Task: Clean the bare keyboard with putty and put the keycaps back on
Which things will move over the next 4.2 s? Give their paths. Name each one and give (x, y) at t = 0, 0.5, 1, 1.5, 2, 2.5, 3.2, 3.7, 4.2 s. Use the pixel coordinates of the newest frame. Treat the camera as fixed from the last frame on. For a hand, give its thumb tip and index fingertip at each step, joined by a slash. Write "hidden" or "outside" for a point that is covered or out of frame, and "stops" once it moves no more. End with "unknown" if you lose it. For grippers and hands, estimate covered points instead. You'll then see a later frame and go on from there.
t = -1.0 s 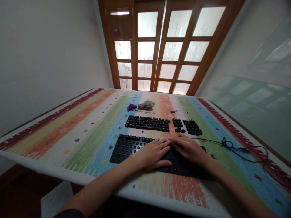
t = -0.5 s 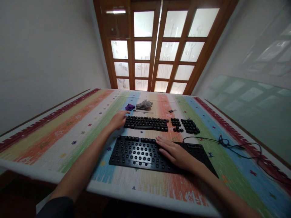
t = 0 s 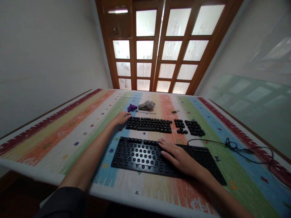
black keycap: (130, 117) (129, 117) (126, 117) (116, 143) (118, 142) (119, 140) (120, 140) stops
left hand: (132, 116)/(132, 114) (133, 115)/(132, 113) (127, 116)/(126, 115) (117, 141)/(118, 144) (119, 141)/(119, 143) (118, 143)/(119, 143) (119, 143)/(120, 144) (119, 144)/(119, 147) (117, 145)/(121, 143)
right hand: (162, 154)/(156, 144) (161, 155)/(156, 144) (161, 155)/(156, 145) (149, 142)/(148, 143) (120, 147)/(119, 144) (119, 146)/(121, 145) (120, 146)/(121, 147) (118, 149)/(119, 150) (130, 123)/(131, 125)

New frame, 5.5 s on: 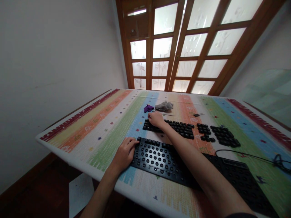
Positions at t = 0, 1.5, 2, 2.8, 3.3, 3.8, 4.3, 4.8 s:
black keycap: (149, 117) (139, 139) stops
right hand: (149, 117)/(148, 118) (141, 143)/(139, 145) (141, 143)/(139, 145) (141, 143)/(140, 145) (141, 143)/(140, 145) (143, 144)/(142, 142) (143, 144)/(144, 141) (143, 144)/(140, 143)

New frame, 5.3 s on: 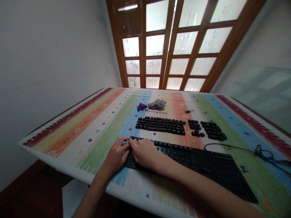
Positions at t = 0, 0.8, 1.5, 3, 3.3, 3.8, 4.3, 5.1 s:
black keycap: (146, 117) (146, 117) (146, 117) (145, 116) (141, 132) (137, 141) stops
left hand: (128, 148)/(134, 146) (127, 150)/(135, 146) (129, 149)/(136, 144) (129, 149)/(136, 144) (130, 148)/(136, 143) (136, 146)/(139, 141) (134, 146)/(138, 143) (131, 149)/(139, 143)
right hand: (133, 149)/(130, 144) (131, 151)/(129, 145) (150, 118)/(149, 119) (146, 115)/(146, 115) (143, 131)/(142, 131) (138, 144)/(138, 144) (138, 144)/(136, 146) (136, 154)/(133, 149)

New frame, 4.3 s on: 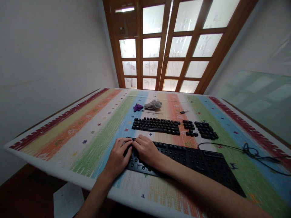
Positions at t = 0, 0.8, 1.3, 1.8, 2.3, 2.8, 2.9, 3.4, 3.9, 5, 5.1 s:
black keycap: (145, 118) (145, 118) (145, 118) (145, 118) hidden hidden hidden (145, 117) (143, 117) (137, 143) (137, 143)
right hand: (135, 145)/(133, 147) (132, 154)/(129, 150) (132, 151)/(130, 149) (134, 153)/(132, 151) (147, 122)/(144, 122) (147, 117)/(146, 118) (147, 117)/(146, 118) (146, 117)/(146, 118) (144, 119)/(143, 118) (138, 146)/(138, 147) (138, 146)/(138, 147)

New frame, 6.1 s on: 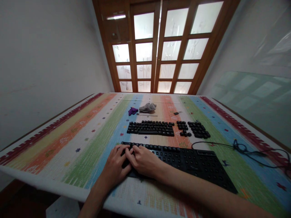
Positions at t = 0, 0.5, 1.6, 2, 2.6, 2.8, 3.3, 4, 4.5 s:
black keycap: (143, 122) hidden (141, 125) (136, 146) stops
left hand: (130, 160)/(134, 150) (132, 159)/(135, 151) (131, 159)/(134, 152) (130, 158)/(134, 151) (133, 165)/(137, 153) stops
right hand: (130, 159)/(125, 151) (144, 127)/(142, 127) (142, 125)/(141, 126) (139, 148)/(137, 147) (139, 152)/(137, 154) stops

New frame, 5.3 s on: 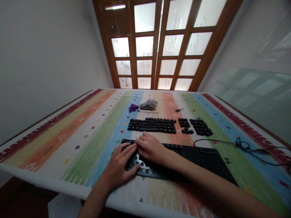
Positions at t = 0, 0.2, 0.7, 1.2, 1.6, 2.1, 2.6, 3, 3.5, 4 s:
black keycap: (147, 119) (147, 119) (147, 119) (147, 119) (147, 119) (146, 117) (143, 142) (142, 148) (142, 147) (142, 145)
left hand: (136, 163)/(138, 147) (136, 163)/(139, 147) (137, 162)/(139, 148) (136, 162)/(139, 149) (136, 162)/(140, 148) (137, 163)/(140, 149) (139, 164)/(142, 152) (138, 158)/(142, 149) (139, 155)/(144, 148) (140, 157)/(145, 150)
right hand: (138, 147)/(138, 148) (138, 147)/(138, 148) (138, 152)/(137, 152) (147, 133)/(143, 132) (148, 119)/(146, 120) (147, 117)/(145, 117) (145, 140)/(142, 139) (143, 149)/(141, 149) (142, 149)/(139, 148) (140, 151)/(141, 151)

